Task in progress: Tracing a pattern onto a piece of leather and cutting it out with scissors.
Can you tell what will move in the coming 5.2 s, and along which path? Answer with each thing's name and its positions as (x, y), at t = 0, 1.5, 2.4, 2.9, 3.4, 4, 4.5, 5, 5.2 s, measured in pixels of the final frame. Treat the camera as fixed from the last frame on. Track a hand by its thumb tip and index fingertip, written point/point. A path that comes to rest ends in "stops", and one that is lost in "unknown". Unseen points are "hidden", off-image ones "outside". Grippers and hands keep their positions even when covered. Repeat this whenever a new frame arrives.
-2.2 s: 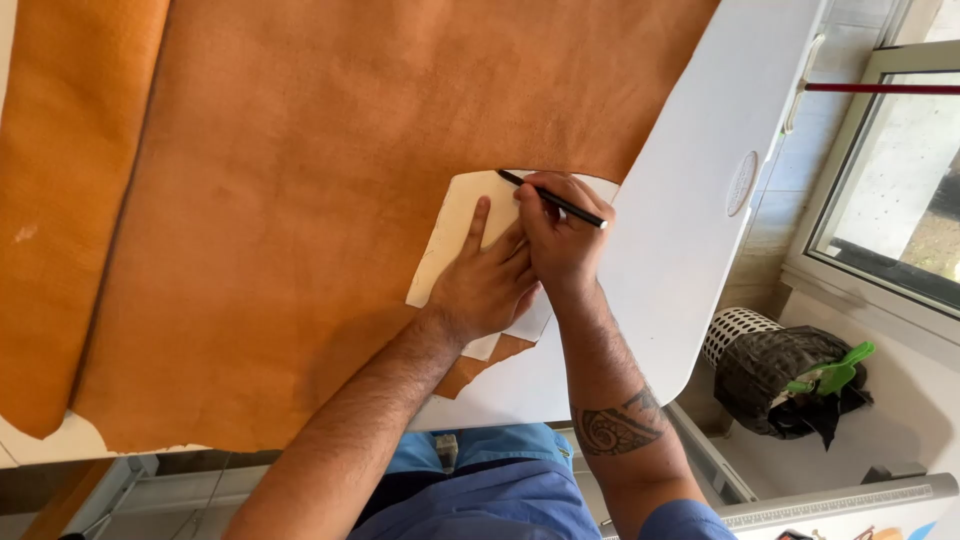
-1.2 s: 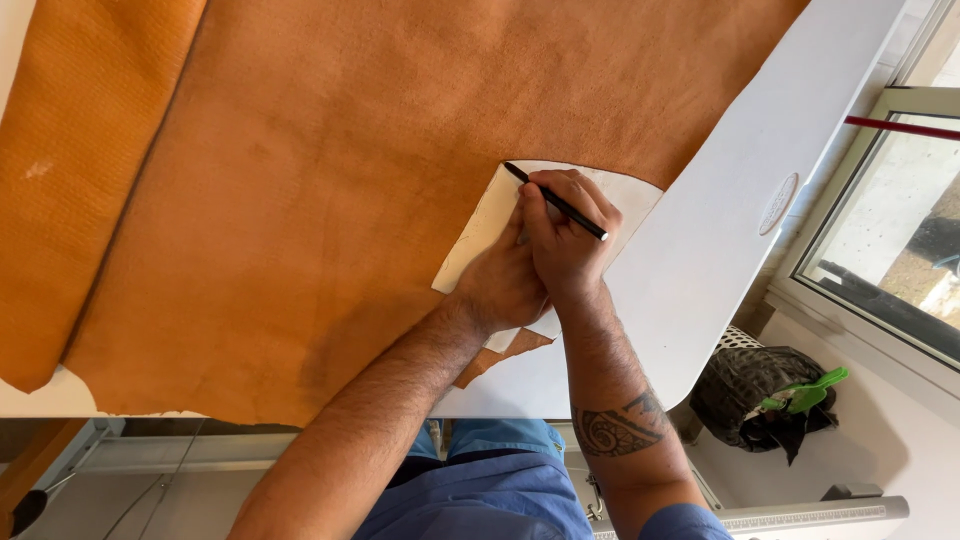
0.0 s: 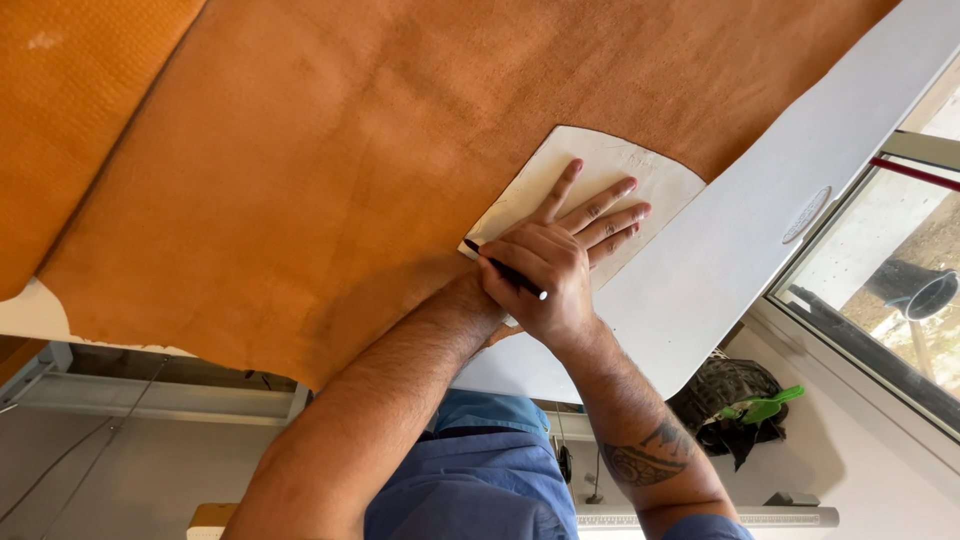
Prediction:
black pen: (506, 270) (655, 352) (541, 321) (518, 308) (552, 321) (546, 315) (533, 325) (522, 337) (521, 340)
left hand: (597, 268)/(649, 227) (593, 222)/(630, 196) (552, 226)/(598, 220) (549, 231)/(594, 222) (558, 228)/(598, 217) (567, 229)/(601, 214) (555, 236)/(599, 216) (521, 268)/(609, 219) (552, 252)/(605, 225)
right hand: (475, 256)/(480, 250) (653, 338)/(650, 350) (519, 296)/(519, 297) (492, 282)/(490, 275) (534, 295)/(527, 299) (519, 290)/(521, 290) (509, 305)/(508, 303) (496, 319)/(497, 313) (494, 324)/(496, 316)

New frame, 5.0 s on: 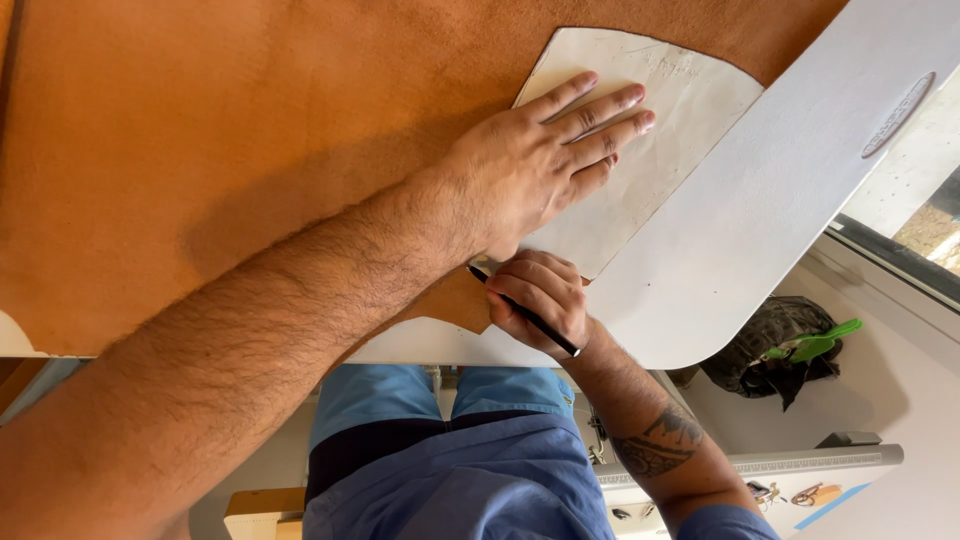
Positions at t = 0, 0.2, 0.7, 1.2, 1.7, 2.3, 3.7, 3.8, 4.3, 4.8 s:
black pen: (523, 310) (522, 314) (523, 316) (534, 323) (531, 333) (537, 340) (571, 351) (567, 344) (569, 343) (578, 348)
left hand: (519, 227)/(621, 154) (555, 204)/(617, 163) (546, 210)/(615, 166) (561, 200)/(613, 156) (547, 231)/(527, 233) (511, 261)/(530, 235) (535, 262)/(557, 233) (524, 262)/(524, 253) (534, 267)/(527, 258) (523, 284)/(530, 283)
right hand: (490, 293)/(492, 285) (487, 298)/(491, 289) (489, 300)/(491, 292) (498, 312)/(505, 306) (502, 317)/(495, 309) (512, 324)/(506, 317) (546, 329)/(542, 324) (542, 325)/(541, 320) (545, 319)/(541, 314) (553, 319)/(552, 321)

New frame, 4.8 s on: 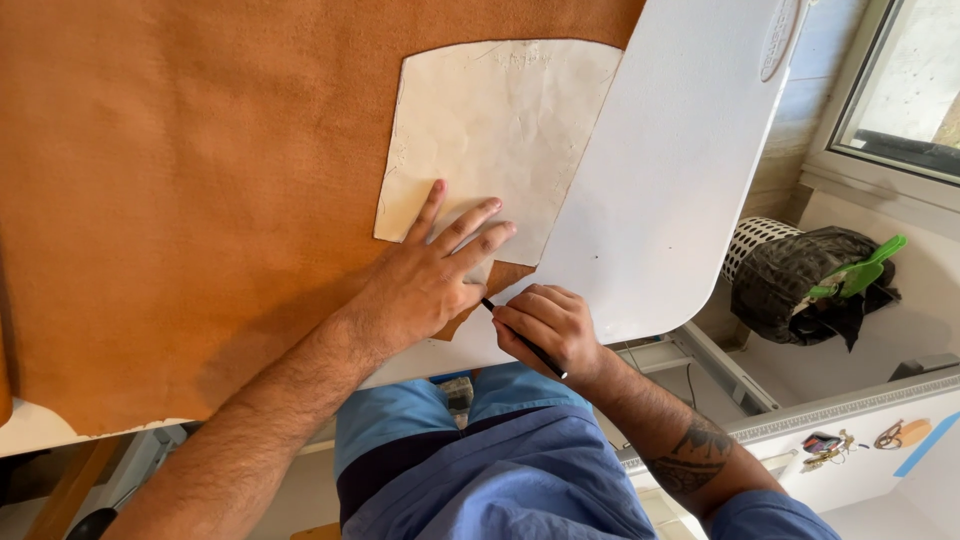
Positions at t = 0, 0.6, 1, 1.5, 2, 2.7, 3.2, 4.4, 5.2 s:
black pen: (525, 339) (528, 337) (529, 336) (531, 305) (536, 304) (561, 317) (580, 313) (595, 303) (707, 136)
left hand: (469, 290)/(475, 287) (487, 288)/(481, 285) (486, 286)/(473, 271) (484, 294)/(498, 247) (477, 292)/(496, 255) (515, 267)/(524, 263) (522, 267)/(527, 265) (518, 251)/(530, 245) (527, 215)/(532, 107)
right hand: (494, 317)/(496, 319) (497, 316)/(500, 317) (497, 316)/(499, 316) (496, 293)/(499, 289) (500, 292)/(501, 282) (528, 305)/(529, 296) (548, 304)/(542, 290) (565, 289)/(563, 286) (694, 115)/(701, 69)

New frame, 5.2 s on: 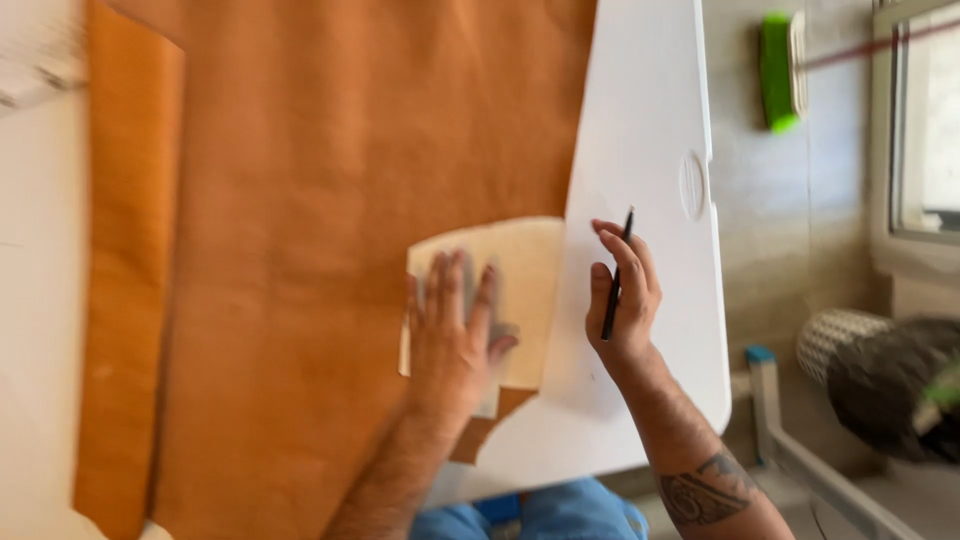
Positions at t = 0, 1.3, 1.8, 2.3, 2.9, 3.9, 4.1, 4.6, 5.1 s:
black pen: (617, 276) (608, 242) (607, 238) (595, 237) (589, 235) (614, 222) (662, 140) (637, 277) (618, 333)
paper pattern template: (480, 307) (421, 316) (235, 377) (298, 358) (298, 383) (477, 230) stops
tan leather sheet: (322, 247) (322, 247) (322, 247) (322, 247) (322, 247) (388, 236) (415, 180) (453, 125) (388, 190)
left hand: (514, 342)/(495, 269) (454, 359)/(450, 298) (137, 405)/(123, 369) (230, 376)/(216, 347) (258, 389)/(231, 351) (211, 303)/(146, 271) (242, 269)/(181, 239) (283, 178)/(235, 152) (491, 338)/(483, 263)
right hand: (601, 264)/(600, 233) (584, 233)/(595, 207) (582, 230)/(595, 207) (576, 228)/(582, 208) (571, 229)/(575, 209) (585, 203)/(600, 196) (624, 122)/(644, 118) (622, 258)/(624, 244) (598, 317)/(605, 311)

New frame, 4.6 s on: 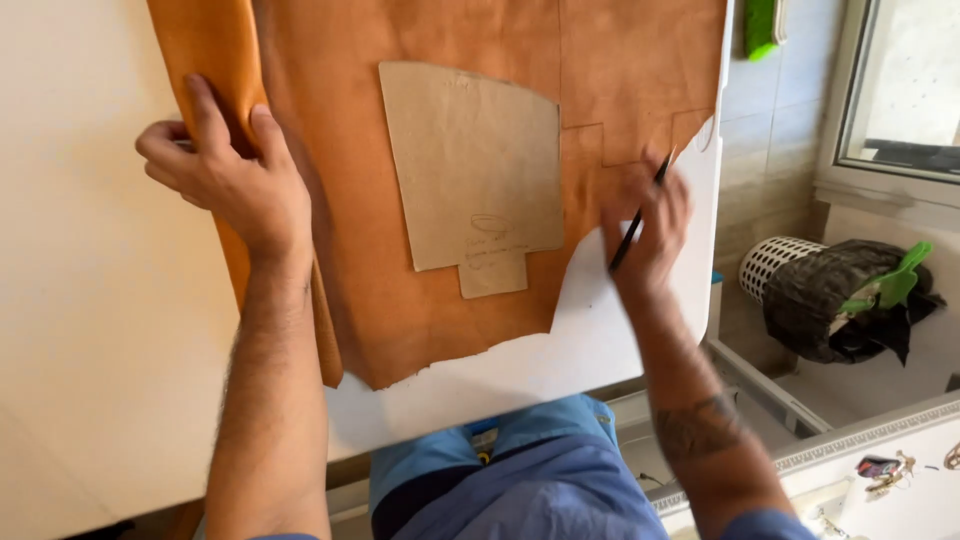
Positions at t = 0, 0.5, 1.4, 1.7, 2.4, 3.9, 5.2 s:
black pen: (639, 214) (615, 270) (615, 271) (610, 278) (582, 296) (573, 344) (566, 314)
paper pattern template: (475, 171) (475, 171) (482, 210) (479, 212) (464, 228) (446, 227) (446, 227)
tan leather sheet: (450, 45) (373, 121) (423, 117) stops
left hand: (253, 107)/(192, 76) (489, 278)/(485, 204) (519, 200)/(510, 115) (514, 211)/(513, 136) (502, 226)/(506, 154) (553, 287)/(536, 223) (553, 284)/(536, 223)
right hand: (625, 195)/(629, 182) (596, 254)/(603, 248) (596, 256)/(604, 248) (589, 267)/(597, 254) (570, 276)/(567, 281) (565, 328)/(565, 314) (558, 288)/(558, 279)

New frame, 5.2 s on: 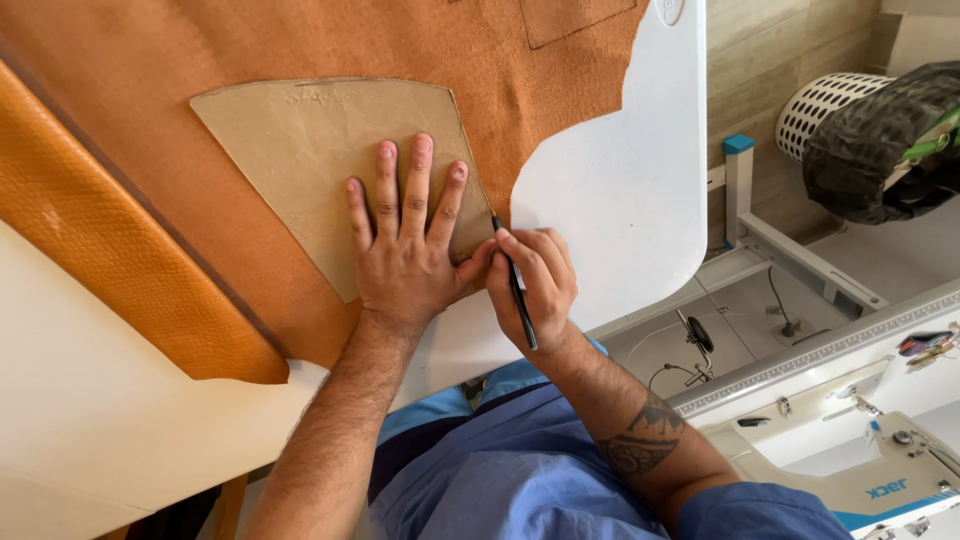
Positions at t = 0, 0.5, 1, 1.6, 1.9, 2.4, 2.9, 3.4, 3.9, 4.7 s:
black pen: (514, 282) (493, 241) (479, 200) (472, 182) (513, 176) (503, 158) (503, 156) (440, 140) (342, 129) (357, 134)
left hand: (501, 238)/(462, 162) (485, 232)/(465, 165) (489, 236)/(462, 164) (488, 242)/(466, 165) (487, 240)/(465, 167) (484, 241)/(463, 165) (484, 240)/(463, 165) (487, 242)/(460, 170) (466, 241)/(450, 182) (383, 211)/(290, 133)
right hand: (502, 249)/(499, 238) (478, 208)/(477, 189) (465, 164)/(460, 146) (456, 147)/(454, 124) (476, 138)/(480, 115) (467, 122)/(472, 105) (465, 117)/(469, 101) (396, 105)/(395, 86) (278, 99)/(267, 89) (301, 105)/(302, 100)

